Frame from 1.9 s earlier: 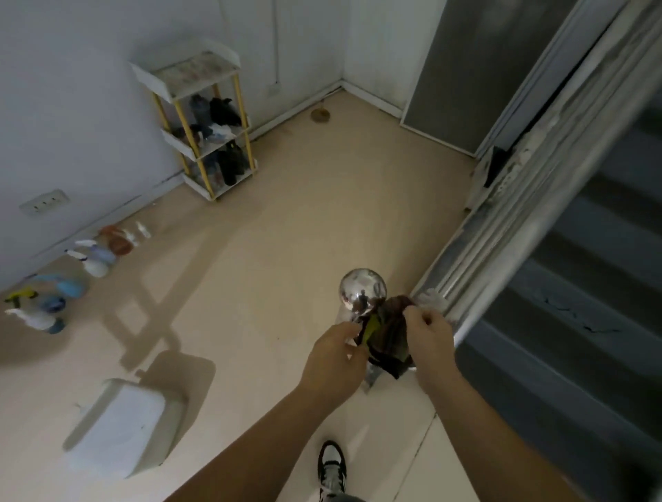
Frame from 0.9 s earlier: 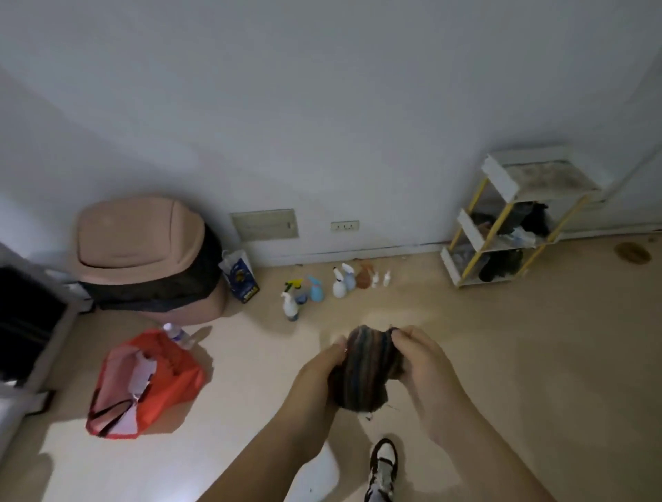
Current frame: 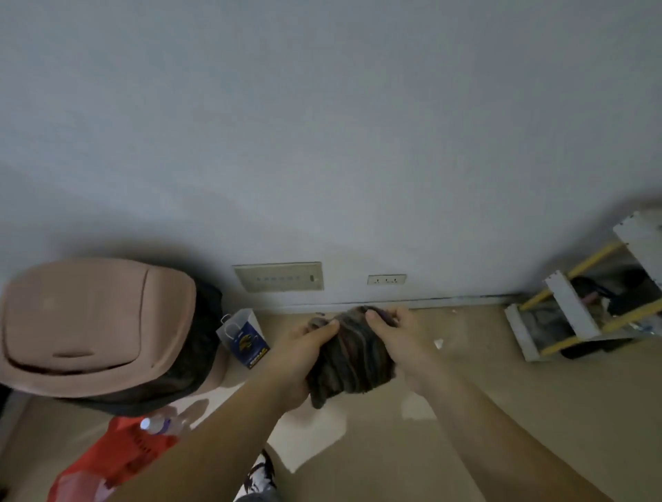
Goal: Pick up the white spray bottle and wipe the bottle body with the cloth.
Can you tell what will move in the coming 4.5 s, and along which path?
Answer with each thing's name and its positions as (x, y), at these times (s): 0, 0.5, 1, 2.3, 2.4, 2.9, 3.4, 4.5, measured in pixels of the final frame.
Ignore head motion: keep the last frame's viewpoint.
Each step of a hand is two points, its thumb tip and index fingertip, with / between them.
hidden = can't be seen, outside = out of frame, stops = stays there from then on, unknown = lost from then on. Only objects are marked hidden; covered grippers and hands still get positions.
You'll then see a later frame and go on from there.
dark striped cloth: (350, 355) (336, 381) (314, 417) (289, 403) (290, 404) (333, 419) (337, 406) (329, 386)
white spray bottle with teal label: (311, 389) (311, 389) (311, 389) (310, 383) (314, 380) (357, 396) (368, 394) (357, 383)
left hand: (336, 324)/(340, 325) (338, 365)/(343, 362) (318, 400)/(318, 408) (295, 394)/(294, 381) (297, 392)/(297, 380) (341, 413)/(343, 398) (333, 419)/(346, 394) (337, 396)/(339, 366)
right hand: (363, 306)/(369, 315) (329, 346)/(334, 357) (329, 382)/(329, 389) (303, 395)/(309, 377) (303, 393)/(312, 374) (341, 411)/(356, 390) (352, 405)/(364, 387) (347, 399)/(352, 378)

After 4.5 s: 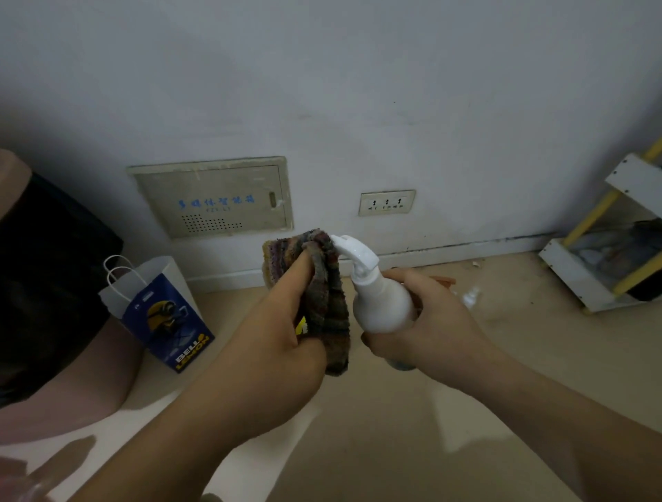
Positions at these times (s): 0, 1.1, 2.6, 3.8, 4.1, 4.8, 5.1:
dark striped cloth: (319, 295) (290, 268) (286, 317) (325, 294) (337, 295) (323, 299) (327, 352)
white spray bottle with teal label: (383, 305) (368, 332) (375, 312) (360, 336) (365, 337) (359, 340) (368, 326)
left hand: (341, 322)/(340, 239) (321, 250)/(317, 259) (262, 237)/(286, 251) (331, 323)/(370, 308) (347, 302)/(363, 265) (332, 280)/(346, 289) (316, 308)/(347, 295)
right hand: (364, 342)/(371, 290) (347, 364)/(357, 311) (369, 318)/(367, 295) (358, 332)/(346, 308) (350, 335)/(347, 306) (345, 379)/(343, 317) (349, 371)/(365, 308)

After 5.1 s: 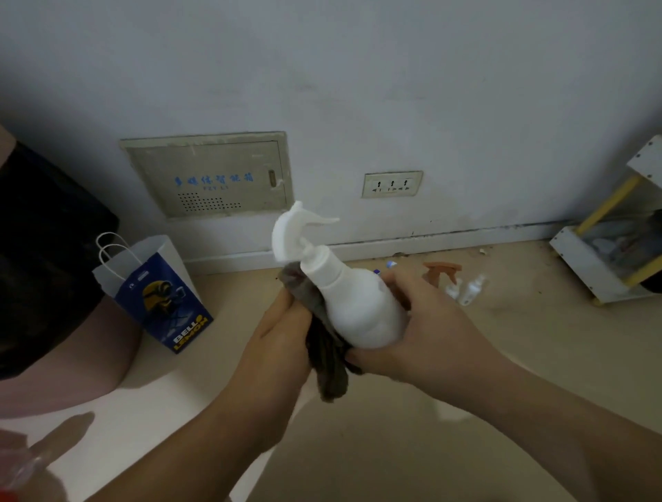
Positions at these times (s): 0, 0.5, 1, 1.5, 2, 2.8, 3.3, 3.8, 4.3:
dark striped cloth: (322, 336) (336, 312) (333, 279) (330, 297) (317, 311) (319, 302) (334, 319) (337, 304) (279, 280)
white spray bottle with teal label: (364, 308) (367, 298) (359, 326) (363, 344) (351, 354) (346, 354) (359, 360) (366, 337) (366, 325)
left hand: (311, 290)/(344, 277) (342, 294)/(369, 294) (348, 270)/(353, 259) (348, 282)/(345, 281) (337, 257)/(356, 273) (311, 248)/(321, 256) (330, 271)/(345, 292) (338, 300)/(331, 279) (228, 224)/(264, 238)
right hand: (344, 357)/(363, 291) (350, 342)/(389, 293) (338, 364)/(333, 313) (332, 377)/(337, 338) (346, 368)/(313, 344) (318, 363)/(317, 342) (344, 379)/(330, 344) (344, 379)/(345, 310) (347, 365)/(357, 312)

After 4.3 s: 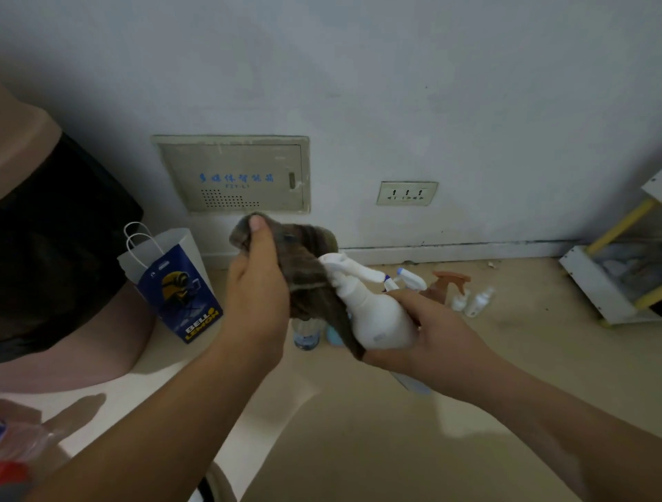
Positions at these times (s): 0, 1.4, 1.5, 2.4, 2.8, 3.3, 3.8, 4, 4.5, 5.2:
dark striped cloth: (305, 274) (331, 347) (319, 316) (330, 267) (361, 297) (339, 346) (350, 297) (352, 307) (349, 294) (340, 296)
white spray bottle with teal label: (381, 323) (375, 334) (372, 341) (396, 311) (403, 339) (391, 333) (377, 335) (371, 338) (366, 347) (378, 337)
left hand: (262, 219)/(294, 234) (305, 274)/(332, 278) (306, 254)/(330, 255) (345, 283)/(358, 285) (359, 335)/(363, 278) (315, 270)/(337, 274) (355, 286)/(345, 282) (377, 286)/(381, 284) (362, 268)/(371, 283) (356, 278)/(367, 280)
right hand: (362, 359)/(373, 311) (361, 363)/(360, 316) (358, 372)/(359, 331) (387, 343)/(389, 288) (377, 361)/(388, 330) (373, 343)/(377, 317) (357, 345)/(354, 317) (355, 358)/(346, 321) (337, 355)/(342, 330) (356, 333)/(359, 303)

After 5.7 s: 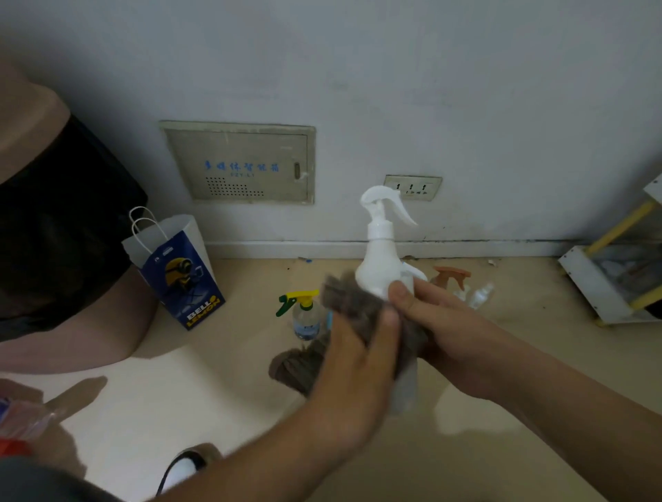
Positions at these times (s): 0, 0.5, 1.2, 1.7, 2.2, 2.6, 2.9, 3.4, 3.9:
dark striped cloth: (354, 326) (366, 346) (358, 313) (355, 322) (388, 337) (378, 334) (382, 324) (382, 321) (347, 359)
white spray bottle with teal label: (386, 300) (390, 295) (375, 329) (363, 369) (395, 338) (378, 349) (396, 315) (387, 357) (397, 315)
left hand: (390, 303)/(380, 279) (419, 349)/(375, 279) (359, 279)/(357, 270) (383, 304)/(383, 308) (402, 313)/(402, 295) (398, 309)/(402, 294) (415, 336)/(383, 302) (391, 304)/(399, 301) (353, 313)/(369, 322)
right hand: (390, 289)/(366, 281) (393, 278)/(366, 284) (360, 326)/(362, 289) (376, 278)/(367, 296) (384, 281)/(377, 280) (386, 270)/(385, 278) (378, 278)/(381, 291) (391, 268)/(390, 289) (424, 252)/(421, 268)

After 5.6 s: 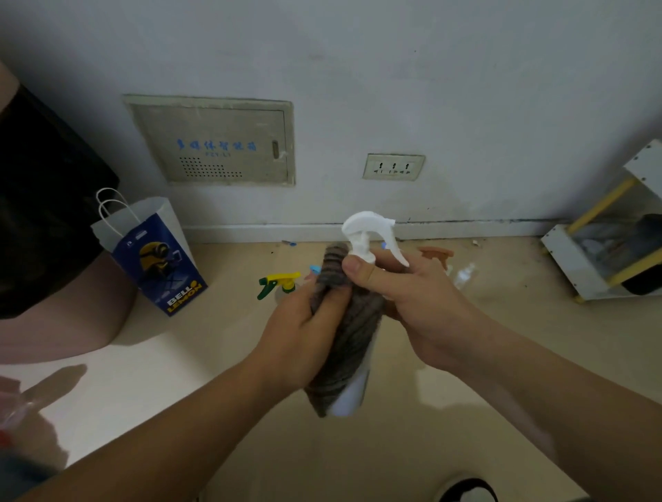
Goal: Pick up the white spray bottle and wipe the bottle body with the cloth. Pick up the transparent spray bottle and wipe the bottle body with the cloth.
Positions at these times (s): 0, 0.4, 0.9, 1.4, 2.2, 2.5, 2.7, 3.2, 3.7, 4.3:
dark striped cloth: (346, 331) (344, 342) (261, 430) (219, 384) (239, 380) (247, 365) (248, 362) (241, 360) (214, 352) (290, 322)
white spray bottle with teal label: (356, 326) (368, 323) (340, 302) (267, 342) (262, 349) stops
transparent spray bottle with yellow-green trigger: (288, 295) (288, 295) (288, 295) (288, 295) (288, 295) (288, 295) (284, 300) (287, 308) (305, 302) (359, 328)
left hand: (352, 269)/(368, 274) (347, 281)/(366, 287) (276, 378)/(281, 402) (213, 348)/(221, 358) (228, 359)/(240, 374) (238, 355)/(247, 364) (235, 354)/(243, 364) (233, 353)/(239, 363) (206, 333)/(215, 341) (311, 292)/(318, 264)
right hand: (352, 267)/(342, 264) (366, 260)/(356, 265) (342, 261)/(350, 261) (252, 322)/(268, 318) (291, 340)/(297, 321) (277, 306)/(294, 295) (270, 305)/(294, 289) (279, 316)/(296, 298) (289, 305)/(308, 282) (317, 337)/(345, 287)

